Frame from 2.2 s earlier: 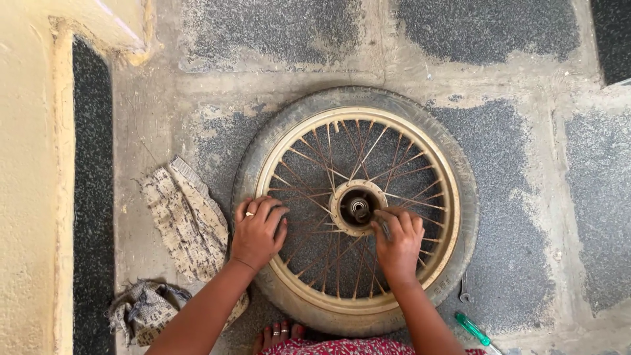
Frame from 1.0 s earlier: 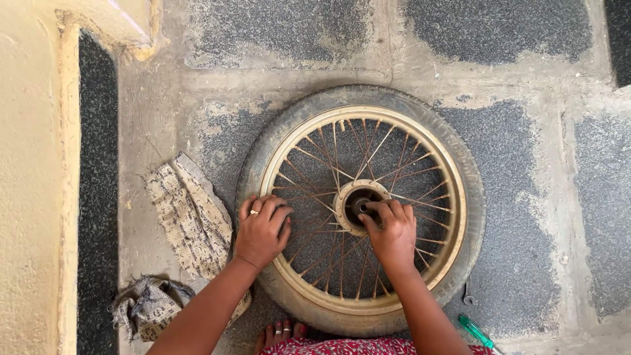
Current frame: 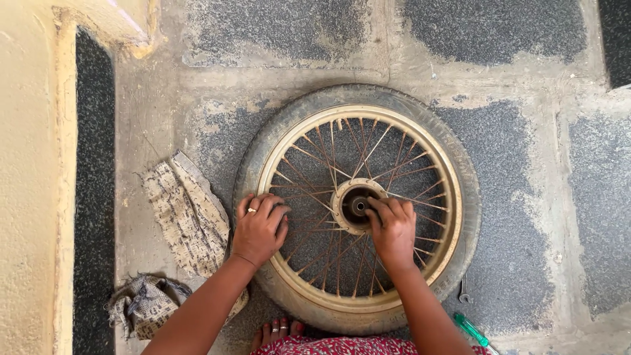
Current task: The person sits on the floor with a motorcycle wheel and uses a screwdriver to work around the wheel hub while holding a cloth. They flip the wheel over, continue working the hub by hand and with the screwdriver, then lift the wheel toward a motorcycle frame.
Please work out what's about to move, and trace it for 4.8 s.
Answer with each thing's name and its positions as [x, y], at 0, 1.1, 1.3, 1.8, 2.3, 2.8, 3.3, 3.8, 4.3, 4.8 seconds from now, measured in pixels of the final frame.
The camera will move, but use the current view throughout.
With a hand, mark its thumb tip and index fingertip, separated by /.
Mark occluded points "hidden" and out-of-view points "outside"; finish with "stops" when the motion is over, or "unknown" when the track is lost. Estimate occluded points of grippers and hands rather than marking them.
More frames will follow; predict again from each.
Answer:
green-handled screwdriver: [479, 337] [479, 337] [476, 325] [542, 233] [412, 228] [408, 230] [408, 226] [399, 220] [393, 226] [391, 224]
right hand: [365, 213]/[369, 198] [473, 350]/[490, 341] [466, 327]/[476, 315] [496, 216]/[515, 213] [403, 225]/[419, 220] [400, 227]/[416, 222] [394, 222]/[408, 218] [390, 218]/[404, 211] [385, 223]/[400, 218] [380, 221]/[393, 218]

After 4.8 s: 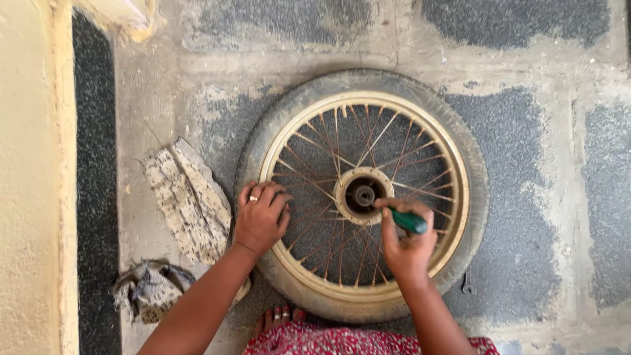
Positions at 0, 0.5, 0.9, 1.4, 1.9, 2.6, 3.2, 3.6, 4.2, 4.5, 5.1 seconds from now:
green-handled screwdriver: [398, 215] [399, 207] [402, 199] [403, 201] [408, 202] [412, 212] [402, 215] [412, 214] [390, 229] [390, 224] [400, 225]
right hand: [385, 210]/[399, 208] [387, 203]/[401, 199] [391, 195]/[406, 191] [391, 195]/[402, 190] [399, 199]/[414, 196] [401, 209]/[415, 206] [389, 211]/[400, 205] [418, 219]/[424, 212] [398, 244]/[393, 223] [397, 239]/[391, 218] [406, 241]/[403, 220]

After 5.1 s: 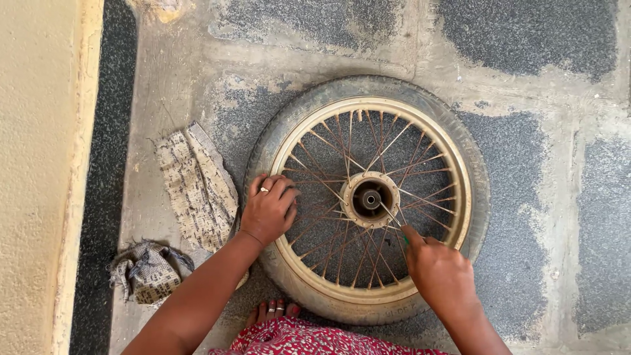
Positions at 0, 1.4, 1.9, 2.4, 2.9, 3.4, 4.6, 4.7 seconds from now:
green-handled screwdriver: [404, 232] [386, 223] [382, 224] [390, 220] [398, 225] [396, 221] [397, 213] [395, 212]
right hand: [410, 247]/[407, 227] [406, 243]/[390, 221] [399, 251]/[384, 223] [408, 237]/[393, 215] [415, 243]/[401, 224] [409, 230]/[396, 219] [407, 226]/[397, 209] [406, 224]/[395, 209]

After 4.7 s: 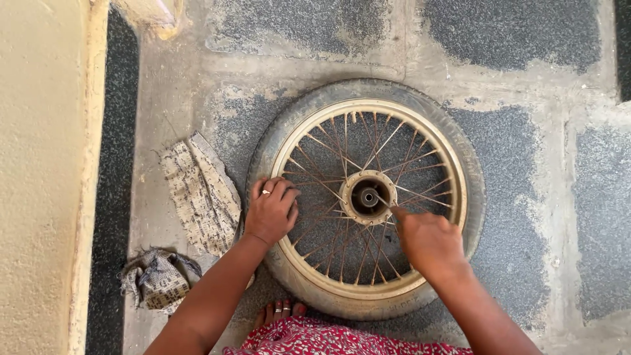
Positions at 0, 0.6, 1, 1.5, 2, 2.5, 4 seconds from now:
green-handled screwdriver: [394, 210] [385, 212] [383, 217] [388, 216] [391, 216] [393, 212] [404, 219]
right hand: [407, 221]/[395, 207] [401, 227]/[388, 210] [399, 235]/[384, 216] [406, 229]/[399, 221] [411, 231]/[392, 216] [415, 227]/[395, 209] [408, 233]/[406, 215]

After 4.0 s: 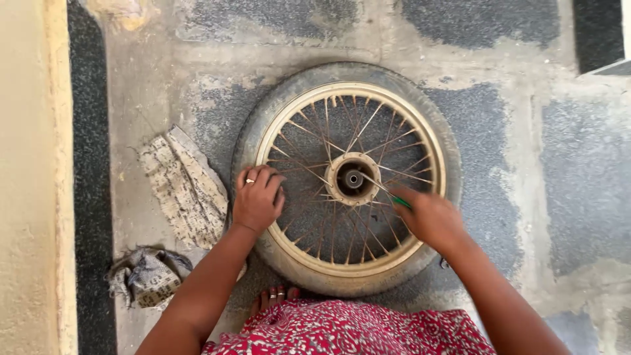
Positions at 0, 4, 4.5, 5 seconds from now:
long beige patterned cloth: [185, 189] [185, 189] [185, 189] [208, 207]
left hand: [281, 189]/[282, 178] [225, 201]/[218, 198] [239, 242]/[204, 219] [240, 241]/[230, 227]
right hand: [399, 210]/[395, 193] outside unknown

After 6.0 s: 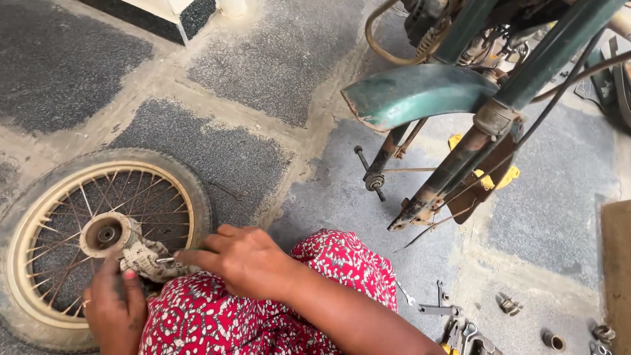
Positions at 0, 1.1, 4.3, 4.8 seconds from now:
spoked motorcycle wheel: [104, 248] [104, 248] [109, 226] [135, 247]
green-handled screwdriver: [175, 259] [198, 259] hidden hidden
long beige patterned cloth: [150, 261] [149, 275] hidden hidden
left hand: [131, 269]/[113, 254] [128, 279]/[118, 274] [132, 312]/[122, 281] unknown
right hand: [222, 269]/[177, 253] [210, 259]/[193, 248] outside outside

